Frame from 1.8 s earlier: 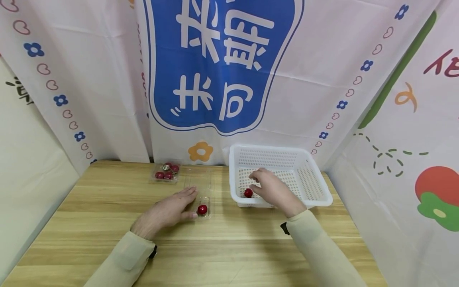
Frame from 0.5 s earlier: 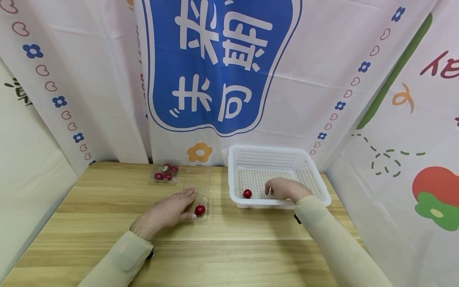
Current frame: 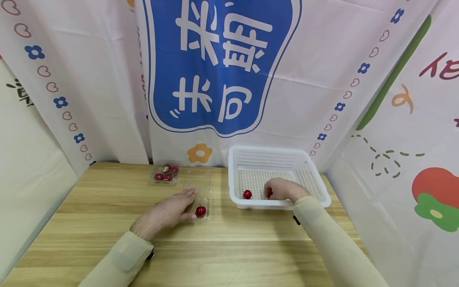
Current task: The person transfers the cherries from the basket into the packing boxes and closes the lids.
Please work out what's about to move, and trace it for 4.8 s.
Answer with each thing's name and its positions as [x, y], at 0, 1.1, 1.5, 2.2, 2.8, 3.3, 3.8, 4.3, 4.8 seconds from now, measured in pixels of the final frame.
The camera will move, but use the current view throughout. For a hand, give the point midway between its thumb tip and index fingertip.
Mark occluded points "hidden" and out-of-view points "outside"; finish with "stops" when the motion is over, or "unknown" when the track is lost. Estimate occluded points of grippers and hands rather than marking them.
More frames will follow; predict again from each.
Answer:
red cherry: [269, 192] [256, 183] [250, 181] [237, 181] [222, 186] [213, 192] [207, 197] [202, 202] [202, 200]
right hand: [264, 200] [245, 187] [241, 184] [227, 184] [211, 188] [202, 193] [197, 201] stops

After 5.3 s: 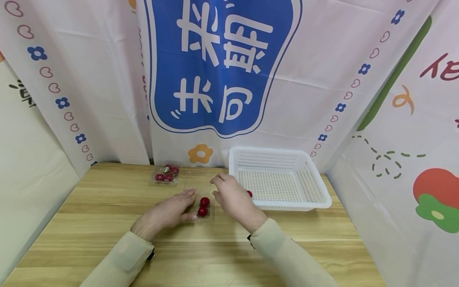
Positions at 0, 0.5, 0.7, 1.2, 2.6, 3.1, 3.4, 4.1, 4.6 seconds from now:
red cherry: [250, 194] [250, 194] [250, 194] [250, 194] [250, 194] [250, 189] [248, 185] [244, 179] [237, 177]
right hand: [206, 188] [224, 181] [229, 181] [236, 184] [244, 198] [242, 194] [240, 189] [234, 182] [228, 179]

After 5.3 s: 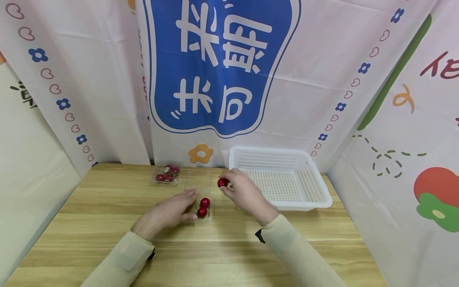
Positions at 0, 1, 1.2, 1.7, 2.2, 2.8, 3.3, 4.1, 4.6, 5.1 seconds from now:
red cherry: [222, 183] [204, 196] [202, 198] [198, 203] [193, 206] stops
right hand: [214, 184] [196, 196] [194, 199] [190, 204] [192, 200] [208, 184] [223, 178] [234, 187] [235, 196] [237, 199]

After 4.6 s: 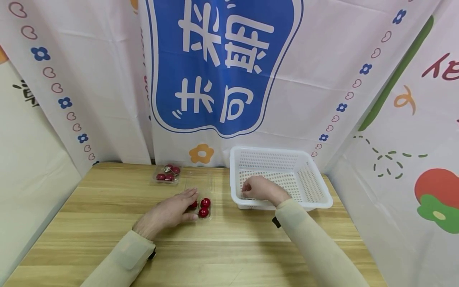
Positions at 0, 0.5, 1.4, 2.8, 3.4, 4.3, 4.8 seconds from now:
red cherry: hidden hidden [245, 194] [241, 182] [237, 173] [219, 179] [209, 185]
right hand: [236, 196] [237, 199] [235, 201] [233, 185] [229, 174] [211, 180] [200, 186]

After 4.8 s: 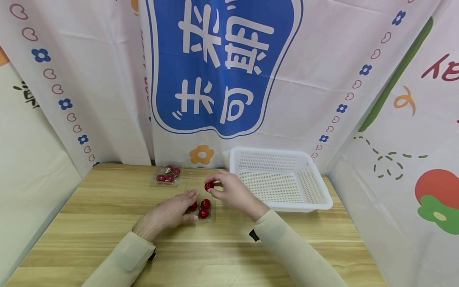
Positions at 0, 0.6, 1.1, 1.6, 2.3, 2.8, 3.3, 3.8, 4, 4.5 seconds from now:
clear plastic clamshell box: [199, 206] [199, 206] [199, 206] [198, 208] [192, 215] [191, 219] stops
red cherry: [206, 204] [206, 204] [206, 204] [206, 204] [198, 213] [198, 217] stops
red cherry: [194, 206] [194, 206] [194, 206] hidden hidden [183, 214] stops
red cherry: [209, 186] [201, 194] [198, 203] [196, 211] [188, 219] [187, 224] stops
left hand: [192, 206] [193, 208] [195, 205] [194, 207] [185, 214] [185, 213] [185, 193] [189, 185] stops
right hand: [200, 187] [192, 195] [191, 203] [191, 205] [194, 216] stops

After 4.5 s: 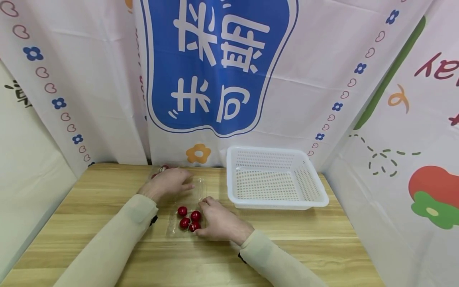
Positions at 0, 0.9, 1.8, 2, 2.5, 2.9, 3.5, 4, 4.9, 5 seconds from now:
clear plastic clamshell box: [186, 218] [187, 217] [187, 217] [188, 218] [190, 216] [191, 216] [192, 216] [193, 214] stops
red cherry: [196, 216] [196, 216] [196, 216] [196, 216] [197, 214] [197, 213] [198, 213] [198, 210] [197, 206] [198, 206]
red cherry: [184, 223] [184, 223] [184, 223] [184, 223] [186, 221] [187, 221] [187, 221] [187, 218] [187, 214] [188, 213]
left hand: [188, 184] [188, 176] [187, 184] [186, 187] [188, 200] [190, 213] [187, 222] [188, 219] [186, 213] [183, 210]
right hand: [191, 218] [191, 218] [192, 218] [194, 218] [194, 218] [196, 219] [196, 220] [198, 211] [198, 205] [198, 206]

